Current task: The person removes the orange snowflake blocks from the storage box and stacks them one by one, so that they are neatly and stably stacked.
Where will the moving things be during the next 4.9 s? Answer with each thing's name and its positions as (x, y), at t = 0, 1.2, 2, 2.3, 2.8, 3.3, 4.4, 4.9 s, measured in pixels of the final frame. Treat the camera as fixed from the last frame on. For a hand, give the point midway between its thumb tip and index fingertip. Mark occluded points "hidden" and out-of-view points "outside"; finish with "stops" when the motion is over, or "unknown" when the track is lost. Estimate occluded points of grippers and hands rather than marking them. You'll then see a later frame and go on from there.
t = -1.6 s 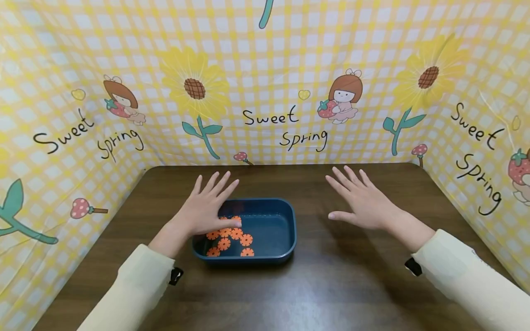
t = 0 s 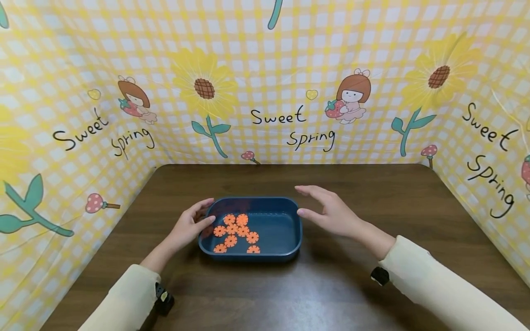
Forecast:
right hand: (287, 200) (241, 224) (241, 232) (242, 234) (243, 235) (242, 235) (245, 231) (246, 222)

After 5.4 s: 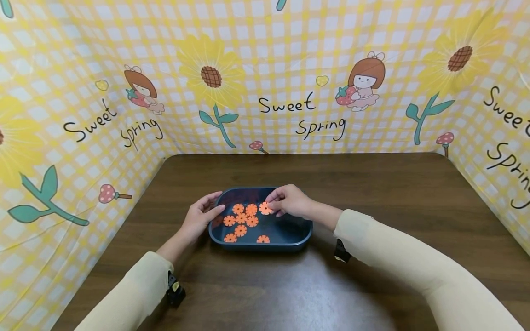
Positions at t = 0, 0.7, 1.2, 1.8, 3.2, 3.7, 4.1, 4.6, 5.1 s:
orange snowflake block: (266, 209) (297, 191) (317, 190) (339, 195) (347, 206) stops
right hand: (259, 203) (289, 187) (310, 186) (331, 192) (340, 202) (340, 202) (340, 202) (338, 196) (323, 190)

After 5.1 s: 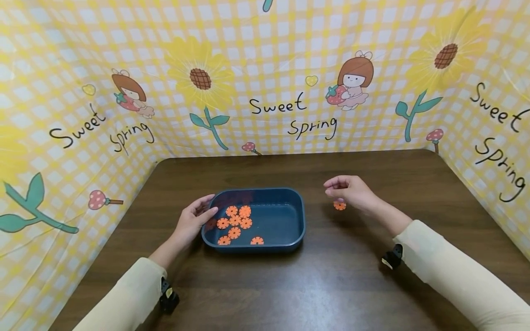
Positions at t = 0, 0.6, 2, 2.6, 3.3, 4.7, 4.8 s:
orange snowflake block: (258, 241) (258, 241) (258, 241) (258, 241) (256, 238) (277, 201) (281, 199)
right hand: (316, 190) (276, 192) (250, 238) (250, 239) (249, 237) (269, 203) (272, 201)

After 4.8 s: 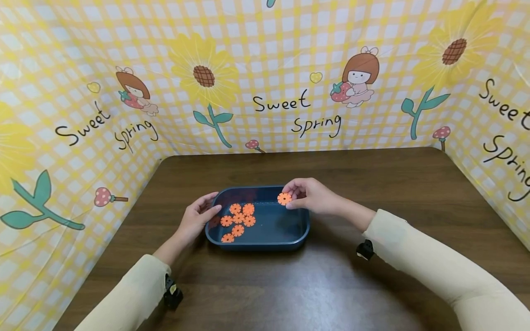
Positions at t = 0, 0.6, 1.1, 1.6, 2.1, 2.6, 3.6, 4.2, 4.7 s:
orange snowflake block: (284, 198) (312, 189) (336, 190) (344, 198) (344, 201) stops
right hand: (276, 199) (304, 190) (327, 191) (334, 199) (335, 201) (334, 203) (334, 203) (324, 187) (295, 186)

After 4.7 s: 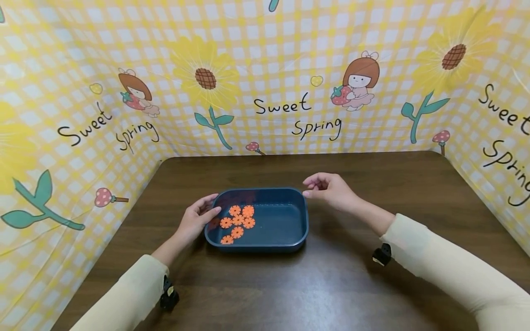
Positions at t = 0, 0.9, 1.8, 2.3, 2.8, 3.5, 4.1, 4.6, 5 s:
orange snowflake block: (249, 222) (249, 222) (248, 223) (248, 223) (249, 224) (249, 221) (252, 214) (262, 204) (281, 195)
right hand: (295, 188) (245, 208) (237, 219) (238, 223) (238, 224) (238, 221) (241, 213) (252, 204) (270, 197)

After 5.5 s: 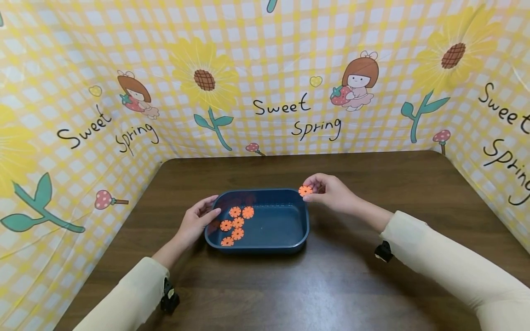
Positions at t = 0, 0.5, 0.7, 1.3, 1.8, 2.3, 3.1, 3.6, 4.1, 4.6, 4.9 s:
orange snowflake block: (306, 191) (332, 191) (340, 194) (348, 200) (344, 203) (344, 205) (343, 205) (344, 205) (344, 206) (344, 206) hidden
right hand: (295, 192) (321, 192) (328, 194) (336, 199) (333, 203) (333, 205) (332, 206) (333, 204) (328, 189) (306, 177) (279, 186)

